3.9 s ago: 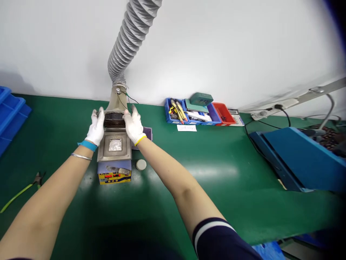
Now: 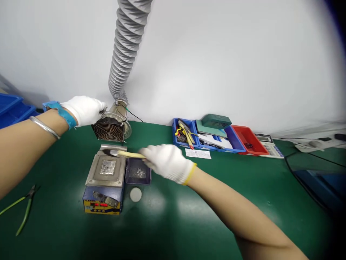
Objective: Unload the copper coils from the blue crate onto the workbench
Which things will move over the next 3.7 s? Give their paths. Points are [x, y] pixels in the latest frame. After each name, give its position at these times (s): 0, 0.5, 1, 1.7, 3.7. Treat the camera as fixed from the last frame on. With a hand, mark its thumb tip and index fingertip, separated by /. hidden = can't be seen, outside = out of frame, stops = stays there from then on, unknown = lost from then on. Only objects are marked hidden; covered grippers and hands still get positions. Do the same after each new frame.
paintbrush with pale handle: [122, 153] [127, 147] [136, 147] [141, 151] [128, 144]
small purple tray: [138, 172] [138, 172] [138, 172] [138, 146] [135, 157]
left hand: [98, 115]/[98, 114] [102, 118]/[101, 116] [106, 115]/[103, 115] [107, 116]/[104, 115] [107, 117]/[106, 117]
right hand: [148, 159]/[144, 154] [140, 146]/[136, 146] [151, 150]/[149, 149] [154, 158]/[152, 157] [139, 144]/[139, 142]

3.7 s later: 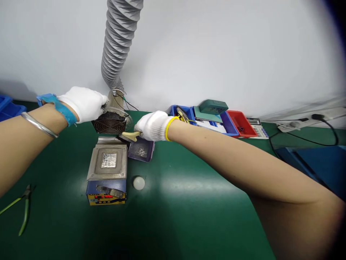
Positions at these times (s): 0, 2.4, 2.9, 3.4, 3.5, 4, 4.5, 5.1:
paintbrush with pale handle: [129, 136] hidden hidden [112, 189] [119, 188] [120, 193] [137, 178] [136, 147]
left hand: [103, 108]/[100, 108] [104, 114]/[106, 110] [103, 117]/[107, 110] unknown
right hand: [140, 135]/[139, 133] [91, 154]/[91, 149] unknown

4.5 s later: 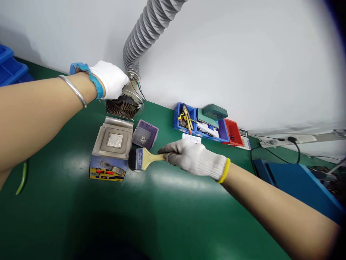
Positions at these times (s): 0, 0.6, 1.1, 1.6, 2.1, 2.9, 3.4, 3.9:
paintbrush with pale handle: [145, 158] [146, 131] [143, 125] [138, 122] [145, 124] [172, 146] [185, 144] [197, 121]
left hand: [121, 89]/[118, 90] [121, 94]/[117, 89] [123, 89]/[116, 84] [121, 89]/[115, 84] [122, 92]/[115, 87] [119, 96]/[111, 91] unknown
right hand: [168, 157]/[158, 155] [160, 132]/[158, 131] [157, 122]/[154, 122] [149, 126]/[151, 128] [152, 120]/[155, 120] [189, 156]/[184, 150] [201, 157]/[196, 152] [195, 133]/[199, 131]

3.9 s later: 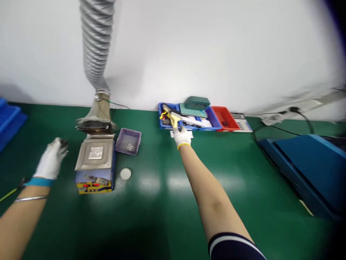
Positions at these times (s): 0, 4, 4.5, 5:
paintbrush with pale handle: [173, 118] [167, 126] stops
right hand: [173, 130]/[179, 127] outside outside outside

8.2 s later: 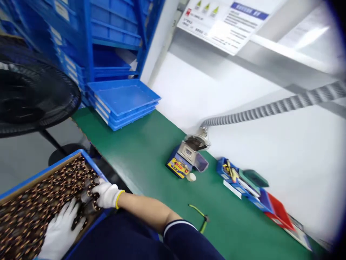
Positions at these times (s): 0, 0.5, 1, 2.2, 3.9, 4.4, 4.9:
bunch of copper coils: [91, 195] [141, 158] [169, 137] stops
bunch of copper coils: hidden hidden hidden [77, 174] hidden [115, 155] [167, 148]

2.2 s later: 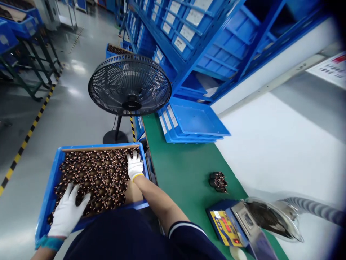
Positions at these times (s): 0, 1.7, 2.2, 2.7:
bunch of copper coils: [131, 156] hidden [169, 162] [222, 189]

